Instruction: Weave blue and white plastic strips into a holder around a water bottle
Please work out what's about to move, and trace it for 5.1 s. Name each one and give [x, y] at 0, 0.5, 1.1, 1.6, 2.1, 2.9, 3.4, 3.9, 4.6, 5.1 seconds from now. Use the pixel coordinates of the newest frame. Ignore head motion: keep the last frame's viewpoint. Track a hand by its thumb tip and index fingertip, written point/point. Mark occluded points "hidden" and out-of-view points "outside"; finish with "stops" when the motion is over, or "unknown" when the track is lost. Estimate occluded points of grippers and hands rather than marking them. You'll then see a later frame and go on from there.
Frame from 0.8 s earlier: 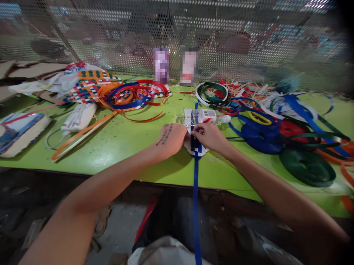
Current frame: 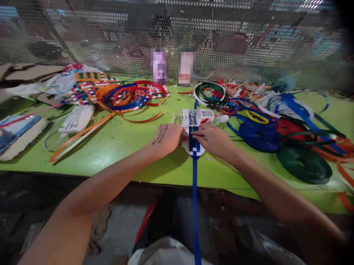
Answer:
loose blue plastic strip: [231, 138] [231, 138] [230, 137] [232, 136] [231, 136] [221, 137] [209, 136] [230, 135] [222, 136] [213, 136]
left hand: [186, 136]/[183, 134] [186, 136]/[182, 137] [186, 136]/[183, 136] [186, 136]/[182, 135] [187, 135]/[182, 134] [186, 137]/[184, 132] [186, 136]/[184, 134] [181, 132]/[179, 136] [170, 128]/[174, 131] [157, 124]/[160, 129]
right hand: [195, 136]/[191, 136] [195, 133]/[192, 134] [195, 133]/[193, 134] [195, 133]/[192, 132] [195, 132]/[192, 133] [225, 135]/[226, 137] [208, 139]/[210, 136] [232, 127]/[239, 133] [230, 134]/[225, 137] [217, 136]/[213, 133]

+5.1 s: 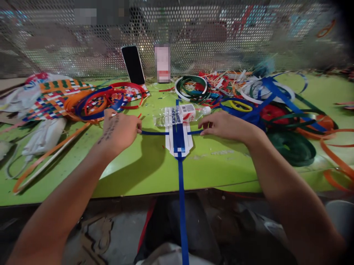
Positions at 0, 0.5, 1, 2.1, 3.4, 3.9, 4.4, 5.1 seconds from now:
loose blue plastic strip: [197, 132] [193, 132] [191, 131] [192, 133] [191, 139] [192, 139] [190, 140] [189, 145]
left hand: [137, 129]/[141, 134] [132, 123]/[133, 130] [127, 126]/[133, 128] [156, 134]/[158, 133] [161, 141]/[163, 141] [181, 153]/[174, 138] [183, 160]/[176, 139] [182, 156]/[175, 143]
right hand: [202, 132]/[198, 130] [198, 132]/[196, 132] [193, 133]/[190, 133] [197, 134]/[195, 133] [196, 142]/[197, 141] [184, 149]/[185, 138] [184, 154]/[184, 141] [184, 154]/[185, 145]

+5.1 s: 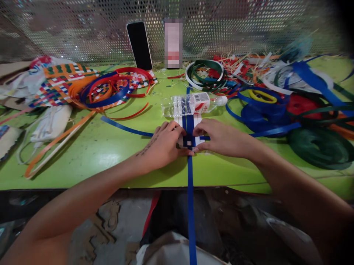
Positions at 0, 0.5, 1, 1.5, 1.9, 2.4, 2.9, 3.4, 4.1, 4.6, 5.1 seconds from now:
left hand: [192, 150]/[185, 136] [191, 148]/[185, 139] [189, 147]/[185, 140] [186, 147]/[185, 140] [187, 154]/[186, 141] [189, 151]/[182, 144] [188, 152]/[185, 148] [186, 151]/[184, 147] [186, 146]/[182, 145] [188, 147]/[183, 138] [190, 149]/[184, 139]
right hand: [194, 148]/[195, 138] [197, 147]/[195, 142] [196, 147]/[193, 142] [193, 147]/[192, 142] [197, 150]/[196, 141] [198, 145]/[196, 145] [198, 146]/[195, 146] [197, 146]/[197, 146] [198, 145]/[197, 148] [198, 144]/[201, 140] [197, 144]/[201, 142]

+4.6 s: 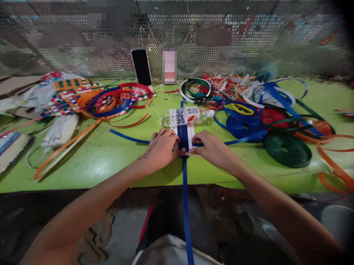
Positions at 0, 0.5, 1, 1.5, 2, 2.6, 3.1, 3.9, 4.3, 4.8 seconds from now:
left hand: [182, 151]/[178, 143] [184, 153]/[179, 144] [183, 151]/[179, 146] [180, 150]/[179, 146] [184, 154]/[186, 152] [193, 160]/[194, 147] [193, 163]/[192, 149] [194, 166]/[193, 150] [194, 166]/[193, 149] [200, 169]/[193, 148]
right hand: [191, 149]/[193, 145] [190, 148]/[193, 146] [191, 148]/[193, 148] [191, 151]/[186, 154] [195, 153]/[192, 157] [215, 149]/[213, 150] [216, 150]/[214, 144] [197, 145]/[201, 146] [193, 140]/[201, 144] [192, 141]/[201, 145]

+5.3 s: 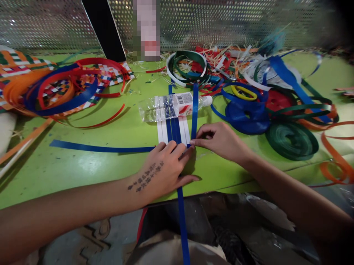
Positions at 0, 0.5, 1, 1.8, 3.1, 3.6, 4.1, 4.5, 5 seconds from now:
left hand: [199, 180]/[190, 147] [198, 176]/[187, 148] [195, 171]/[188, 147] [195, 170]/[187, 147] [176, 159]/[188, 148] [179, 145]/[191, 143] [183, 144]/[192, 138] [183, 143]/[192, 139] [183, 145]/[193, 142]
right hand: [186, 140]/[196, 144] [188, 142]/[197, 144] [188, 142]/[198, 144] [198, 153]/[190, 146] [200, 156]/[193, 151] [197, 152]/[195, 156] [201, 157]/[191, 151] [203, 158]/[188, 150] [204, 156]/[188, 151]

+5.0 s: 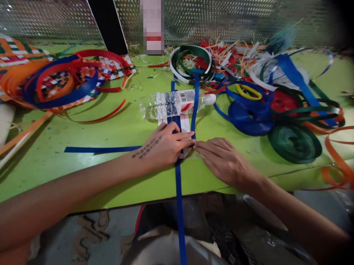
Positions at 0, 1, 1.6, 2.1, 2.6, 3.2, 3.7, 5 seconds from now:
left hand: [183, 143]/[193, 141] [191, 150]/[193, 141] [190, 150]/[194, 141] [192, 150]/[194, 142] [187, 143]/[195, 139] [188, 143]/[194, 139] [188, 150]/[187, 142] [184, 152]/[184, 145]
right hand: [204, 155]/[188, 150] [204, 156]/[191, 147] [206, 152]/[195, 146] [205, 153]/[191, 147] stops

